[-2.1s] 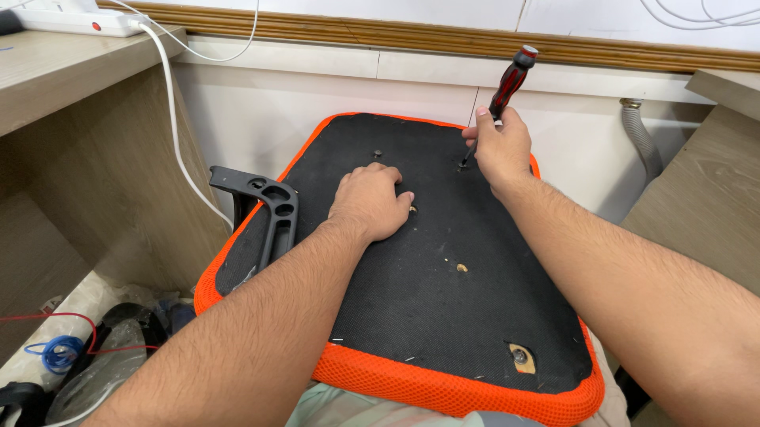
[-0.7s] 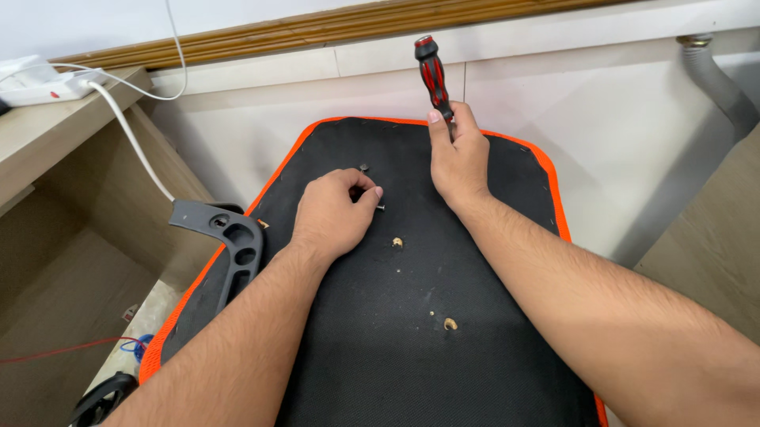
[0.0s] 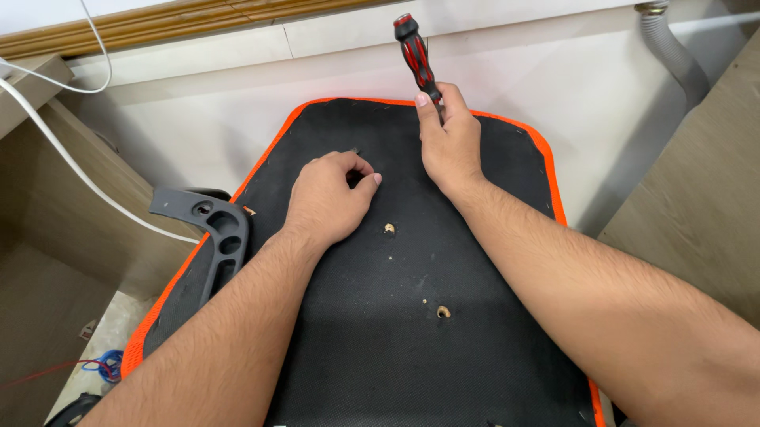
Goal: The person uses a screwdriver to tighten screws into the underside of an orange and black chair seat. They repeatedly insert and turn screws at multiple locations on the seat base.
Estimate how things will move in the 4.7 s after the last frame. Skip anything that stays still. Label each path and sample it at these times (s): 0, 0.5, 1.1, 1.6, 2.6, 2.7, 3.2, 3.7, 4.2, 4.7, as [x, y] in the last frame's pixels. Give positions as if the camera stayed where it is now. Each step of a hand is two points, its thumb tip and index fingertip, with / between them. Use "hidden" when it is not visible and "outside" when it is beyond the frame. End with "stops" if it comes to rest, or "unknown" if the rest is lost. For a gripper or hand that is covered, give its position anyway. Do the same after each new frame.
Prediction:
red and black screwdriver: [424, 77] [431, 74] [464, 54] [520, 53] [502, 53] [502, 51] [492, 54] [483, 58] [465, 61] [479, 53]
left hand: [377, 178]/[369, 177] [386, 183]/[376, 181] [391, 197]/[382, 185] [395, 202]/[386, 184] [400, 211]/[390, 186] [400, 209]/[390, 186] [395, 208]/[384, 185] [396, 207]/[387, 186] stops
right hand: [419, 97]/[421, 96] [427, 94]/[426, 96] [446, 72]/[457, 66] [493, 73]/[493, 74] [487, 75]/[480, 74] [480, 78]/[487, 76] [467, 77]/[477, 78] [465, 87]/[477, 80] [459, 106]/[456, 109] [462, 106]/[457, 106]

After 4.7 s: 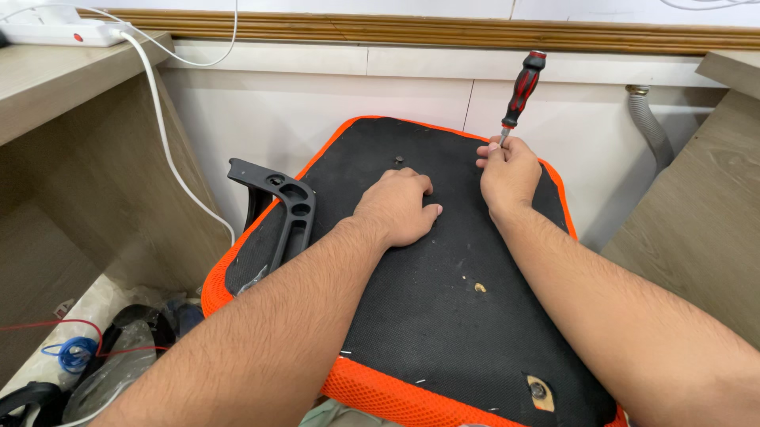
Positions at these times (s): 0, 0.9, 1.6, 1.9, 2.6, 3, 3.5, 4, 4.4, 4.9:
red and black screwdriver: [517, 104] [491, 107] [521, 111] [504, 108] [509, 104] [496, 105] [511, 111] [521, 110] [493, 96] [498, 97]
left hand: [435, 208]/[425, 192] [433, 209]/[422, 190] [431, 209]/[421, 192] [431, 210]/[421, 192] [427, 210]/[415, 191] stops
right hand: [495, 143]/[489, 143] [482, 146]/[485, 150] [494, 146]/[486, 147] [483, 146]/[477, 154] [478, 155]/[476, 154] [475, 159]/[470, 155] [484, 147]/[476, 160] [492, 139]/[496, 130] [473, 137]/[476, 135] [474, 135]/[473, 141]

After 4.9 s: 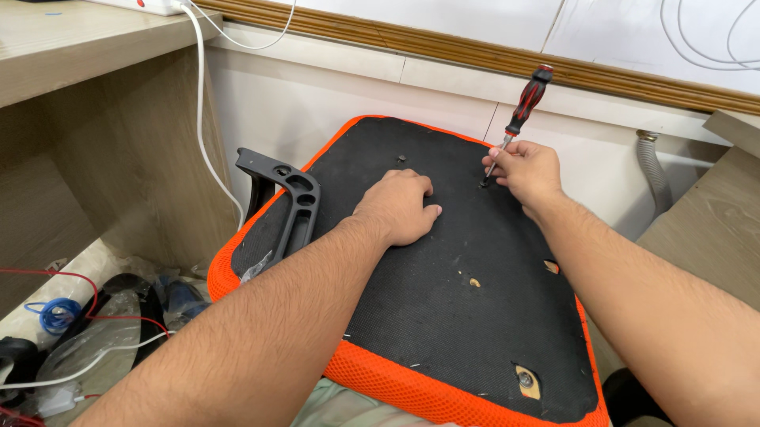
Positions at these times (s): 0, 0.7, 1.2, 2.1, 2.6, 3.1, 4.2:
left hand: [435, 209]/[425, 194] [437, 211]/[426, 195] [436, 211]/[424, 195] [437, 211]/[427, 195] [432, 210]/[426, 195] [409, 202]/[414, 192] [415, 200]/[413, 193]
right hand: [493, 149]/[491, 154] [496, 155]/[491, 156] [499, 153]/[490, 155] [493, 161]/[487, 177] stops

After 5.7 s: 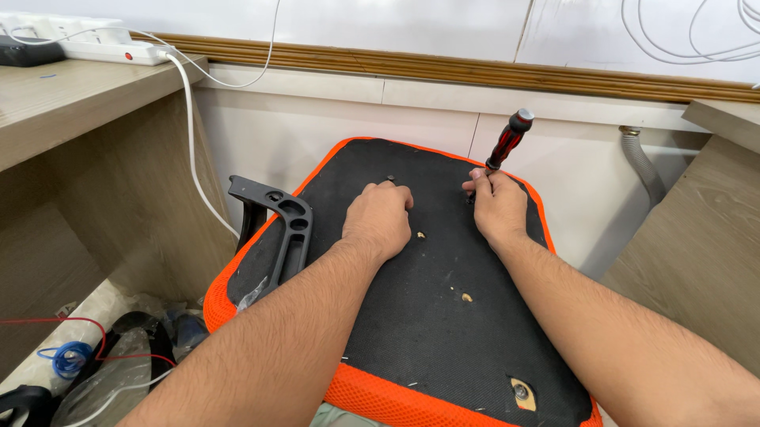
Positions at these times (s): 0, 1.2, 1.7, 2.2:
red and black screwdriver: [502, 149] [498, 140] [508, 147] [488, 139]
right hand: [478, 171]/[472, 181] [475, 177]/[470, 190] [478, 177]/[473, 182] [463, 182]/[467, 197]

